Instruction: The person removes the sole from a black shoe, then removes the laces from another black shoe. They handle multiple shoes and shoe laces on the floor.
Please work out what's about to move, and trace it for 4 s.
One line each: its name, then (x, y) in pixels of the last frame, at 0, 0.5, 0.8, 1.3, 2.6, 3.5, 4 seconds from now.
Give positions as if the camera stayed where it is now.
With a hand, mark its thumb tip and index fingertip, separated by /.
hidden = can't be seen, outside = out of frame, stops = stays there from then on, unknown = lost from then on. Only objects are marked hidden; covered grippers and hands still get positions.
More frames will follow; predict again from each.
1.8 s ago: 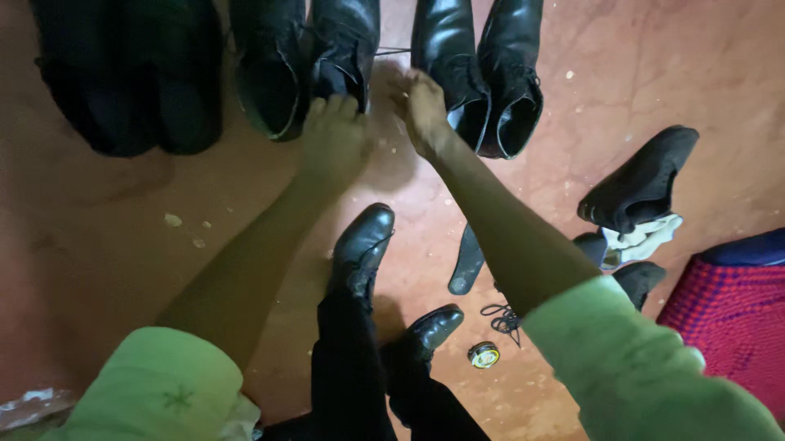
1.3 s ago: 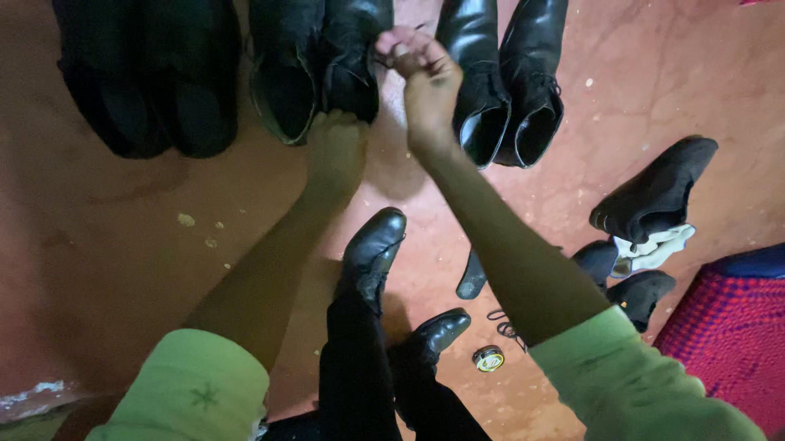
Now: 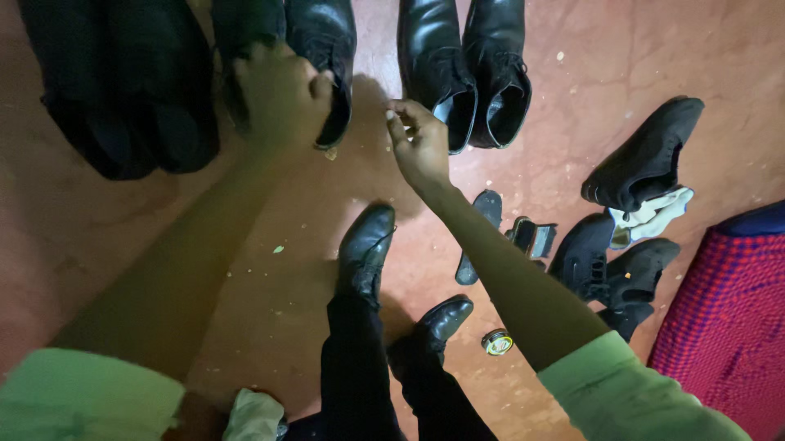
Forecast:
black leather lace-up shoe: (245, 43) (275, 40) (288, 53) (288, 53) (251, 50) (264, 60) (277, 76)
black leather lace-up shoe: (325, 55) (325, 55) (325, 55) (325, 55) (320, 50) (333, 65) (340, 72)
shiny black leather shoe: (434, 67) (434, 67) (434, 67) (434, 67) (438, 51) (400, 63) (390, 204)
shiny black leather shoe: (497, 69) (497, 69) (497, 69) (497, 69) (502, 37) (458, 54) (453, 73)
left hand: (327, 76)/(306, 84) (323, 86)/(315, 99) (267, 36)/(258, 40) (279, 44)/(268, 29) (311, 94)/(286, 84) (307, 88)/(300, 99) (373, 140)/(362, 119)
right hand: (389, 115)/(387, 108) (368, 99)/(367, 96) (297, 53)/(295, 19) (292, 64)/(290, 57) (475, 78)/(497, 65) (427, 88)/(433, 81) (432, 130)/(447, 112)

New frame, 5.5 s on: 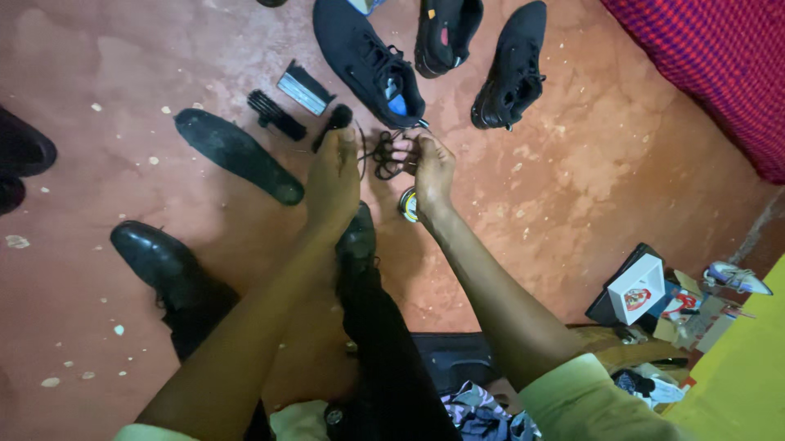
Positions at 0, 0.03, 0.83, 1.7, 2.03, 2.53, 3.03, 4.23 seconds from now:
black sneaker with blue insole: (367, 64) (367, 64) (367, 64) (366, 79) (299, 99) (296, 88) (274, 112) (275, 95)
left hand: (350, 136)/(353, 142) (356, 136)/(357, 142) (421, 132)/(415, 132) (403, 142)/(394, 130) (332, 144)/(320, 129) (298, 104)/(293, 101) (258, 104)/(248, 110) (272, 139)/(291, 122)
right hand: (424, 138)/(405, 137) (426, 138)/(408, 137) (440, 92)/(442, 97) (402, 139)/(398, 147) (358, 155)/(357, 143) (351, 154)/(352, 149) (319, 161)/(321, 155) (327, 176)/(317, 177)

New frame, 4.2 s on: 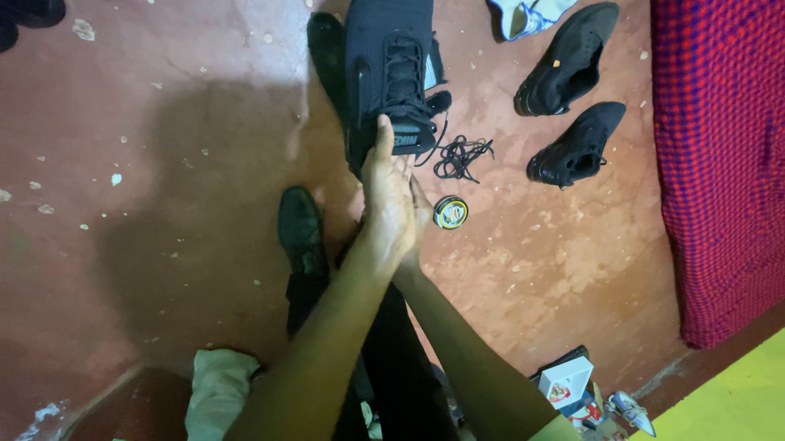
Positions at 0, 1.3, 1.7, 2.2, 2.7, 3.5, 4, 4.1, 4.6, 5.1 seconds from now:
black sneaker with blue insole: (389, 76) (404, 124) (393, 116) (404, 104) (407, 98) (416, 108) (417, 108) (404, 111) (361, 120) (322, 117)
left hand: (380, 125)/(400, 117) (400, 139)/(419, 180) (354, 138)/(387, 132) (371, 127)/(402, 127) (372, 117)/(409, 110) (380, 138)/(404, 149) (376, 173)/(376, 165) (371, 181)/(370, 178) (358, 204)/(358, 170) (367, 202)/(348, 167)
right hand: (397, 184)/(386, 178) (459, 140)/(446, 146) (467, 146)/(456, 145) (395, 193)/(398, 182) (403, 169)/(396, 155) (425, 159)/(410, 171) (418, 164)/(413, 177) (407, 168)/(410, 183) (382, 157)/(385, 169) (358, 156)/(364, 169)

